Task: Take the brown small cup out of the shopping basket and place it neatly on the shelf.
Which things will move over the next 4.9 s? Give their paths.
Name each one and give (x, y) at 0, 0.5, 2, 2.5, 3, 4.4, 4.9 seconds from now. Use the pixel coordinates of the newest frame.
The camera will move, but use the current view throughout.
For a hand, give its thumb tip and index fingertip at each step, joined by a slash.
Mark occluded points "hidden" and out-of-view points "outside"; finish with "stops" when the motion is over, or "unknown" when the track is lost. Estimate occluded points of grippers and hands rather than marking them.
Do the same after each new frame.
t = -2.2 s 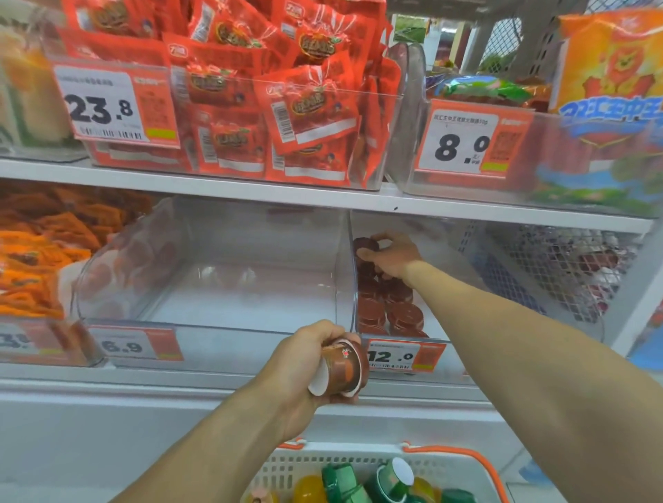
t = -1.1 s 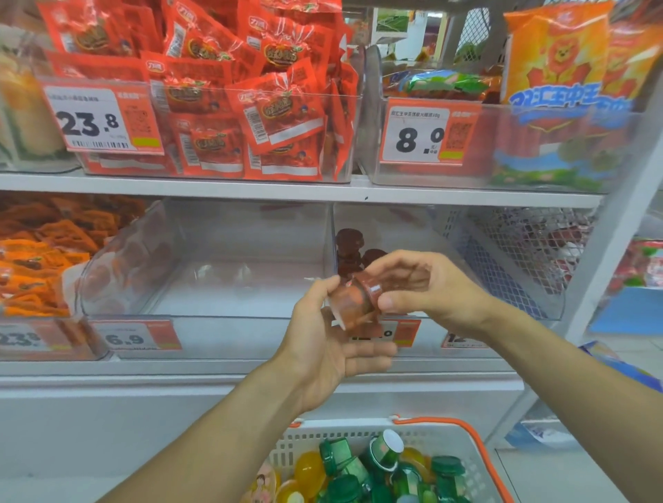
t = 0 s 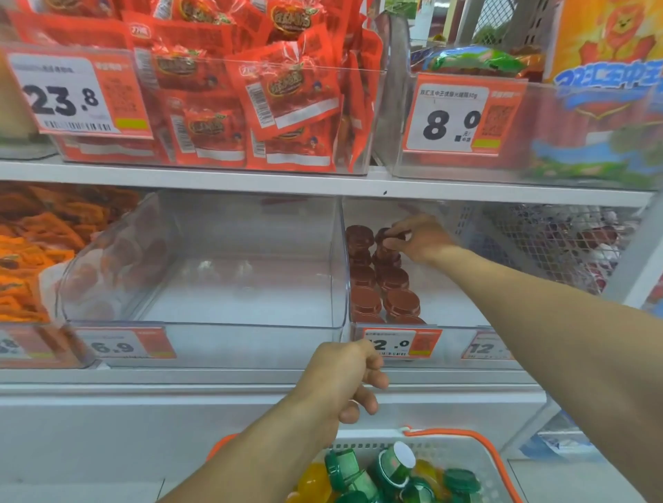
small brown cup: hidden hidden outside outside (403, 423) (362, 266) (362, 260)
small brown cup: hidden hidden outside outside outside (352, 366) (348, 355)
left hand: (370, 358)/(379, 367) (366, 377)/(372, 386) outside outside (380, 421)/(427, 466) (354, 326)/(382, 356) (329, 308)/(381, 346)
right hand: (386, 241)/(388, 234) (404, 233)/(396, 222) outside outside (433, 437)/(411, 414) (366, 263)/(366, 249) (365, 289)/(363, 294)

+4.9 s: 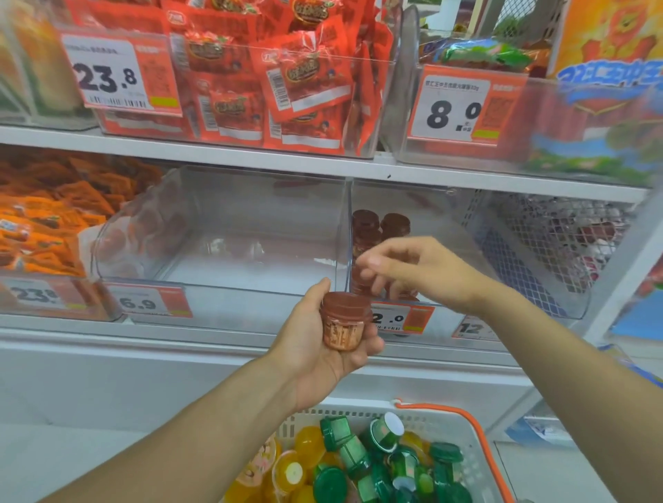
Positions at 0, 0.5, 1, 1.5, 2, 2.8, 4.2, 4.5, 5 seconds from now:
small brown cup: (345, 320) (373, 291) (395, 258) (397, 249) (398, 248) (400, 242) stops
small brown cup: hidden hidden hidden hidden hidden hidden (327, 296) (374, 284) (367, 268)
small brown cup: hidden hidden hidden hidden hidden hidden (289, 379) (339, 361) (331, 347)
left hand: (331, 279)/(375, 314) (375, 297)/(357, 281) (377, 305)/(362, 288) (373, 324)/(382, 345) (363, 332)/(372, 366) outside (333, 310)/(329, 343) (383, 294)/(380, 337) (348, 309)/(361, 326)
right hand: (365, 263)/(363, 269) (401, 291)/(381, 271) (410, 250)/(404, 243) (401, 247)/(400, 241) (411, 244)/(406, 232) outside (354, 289)/(336, 274) (397, 268)/(378, 278) (368, 260)/(373, 252)

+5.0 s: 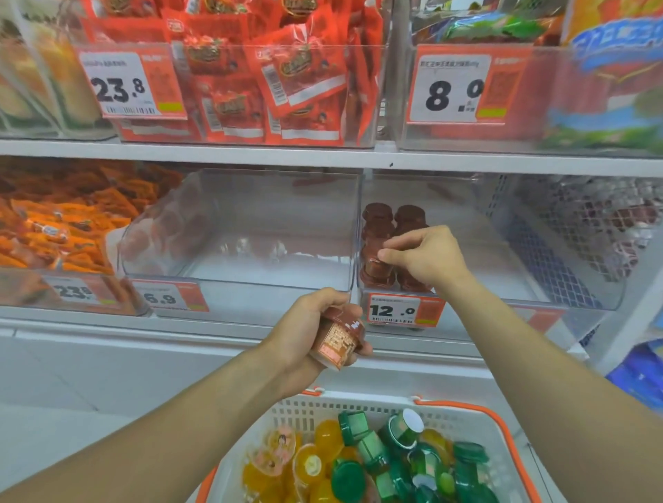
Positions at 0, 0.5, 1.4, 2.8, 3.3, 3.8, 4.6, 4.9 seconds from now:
small brown cup: (337, 338) (341, 335) (397, 251) (418, 264) stops
small brown cup: hidden hidden hidden hidden hidden outside outside (291, 462)
small brown cup: hidden hidden hidden hidden hidden hidden outside (242, 472)
left hand: (352, 300)/(365, 317) (348, 293)/(368, 310) (352, 298)/(349, 290) (349, 380)/(346, 385) unknown
right hand: (377, 252)/(383, 244) (379, 234)/(382, 230) (385, 233)/(407, 236) (417, 249)/(428, 237) (308, 438)/(312, 429) outside outside (274, 488)/(275, 451)

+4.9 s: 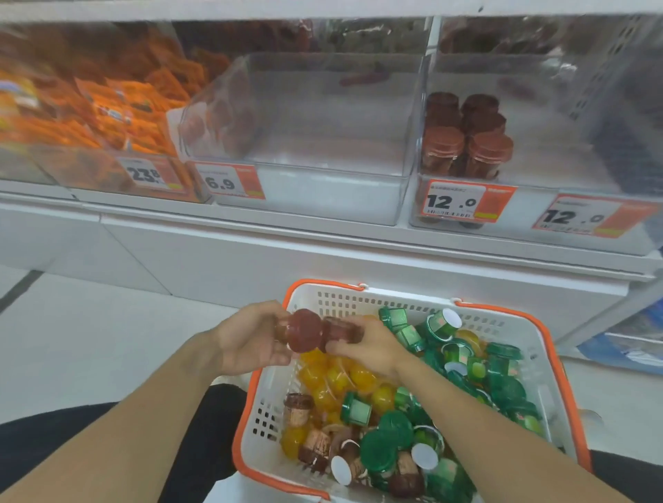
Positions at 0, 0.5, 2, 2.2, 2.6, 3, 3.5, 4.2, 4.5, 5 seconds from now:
small brown cup: (340, 333) (383, 184) (441, 160) stops
small brown cup: (299, 331) (349, 252) (386, 202) (388, 197) (419, 163) (428, 143) (496, 151) (492, 166) stops
left hand: (298, 317)/(310, 330) (361, 184)/(397, 242) (383, 186)/(396, 197) (378, 184)/(401, 197) (412, 150)/(424, 162) (398, 132)/(440, 168) (414, 211)/(429, 232) (422, 229)/(431, 249) (420, 240)/(428, 258) (343, 375)/(332, 380)
right hand: (324, 350)/(325, 325) (380, 198)/(361, 174) (444, 160)/(444, 155) (445, 160)/(443, 155) (419, 121)/(411, 122) (445, 123)/(436, 119) (498, 144)/(501, 141) (487, 168)/(492, 158) (488, 167)/(495, 154) (386, 356)/(400, 349)

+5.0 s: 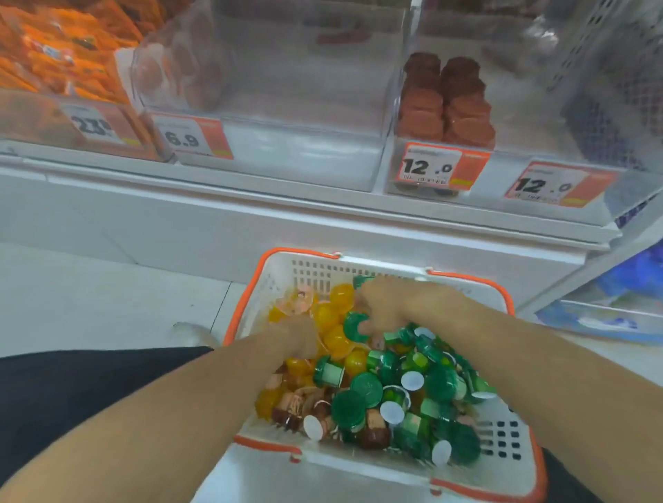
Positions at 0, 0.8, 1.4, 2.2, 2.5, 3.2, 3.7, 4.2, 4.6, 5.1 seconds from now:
small brown cup: (320, 421) (315, 422) (353, 215) (370, 157) (375, 147) (429, 61) (430, 57) (433, 46) stops
small brown cup: hidden (292, 355) (281, 259) (327, 210) (337, 202) (370, 194) (370, 195) (370, 176) (369, 146) (407, 76)
left hand: (315, 344)/(305, 349) (288, 340)/(295, 347) (326, 216)/(318, 248) (357, 128)/(378, 173) (370, 105)/(389, 142) (369, 142)/(386, 155) (371, 140)/(387, 151) (369, 125)/(382, 131) (356, 82)/(395, 106) (333, 87)/(377, 129)
right hand: (357, 324)/(371, 317) (313, 438)/(313, 411) (363, 193)/(326, 213) (393, 110)/(375, 128) (365, 113)/(359, 115) (426, 46)/(435, 40) (432, 45)/(434, 37) (445, 84)/(427, 77) (408, 102)/(390, 97) (438, 56)/(430, 38)

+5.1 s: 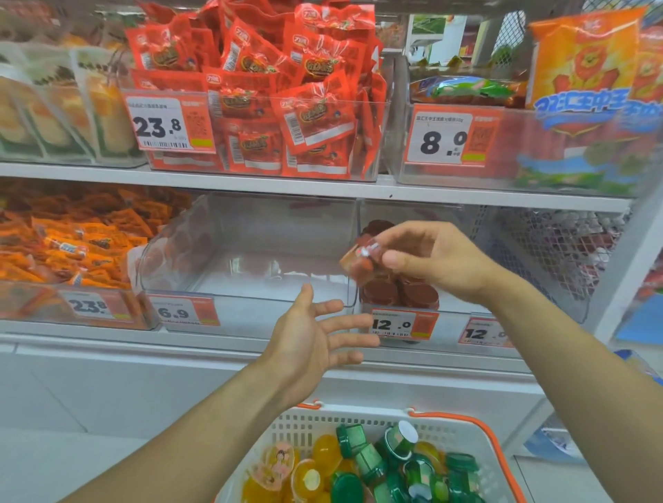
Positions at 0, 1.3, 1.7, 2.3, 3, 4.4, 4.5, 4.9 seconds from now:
small brown cup: (364, 258) (381, 255) stops
small brown cup: hidden outside outside outside outside (362, 343) (365, 342) (380, 331)
small brown cup: hidden outside outside outside outside (416, 271) (428, 265) (418, 257)
right hand: (384, 263)/(376, 250) (355, 443)/(351, 436) outside outside outside (422, 255)/(423, 259) (428, 250)/(434, 253) (416, 247)/(421, 243)

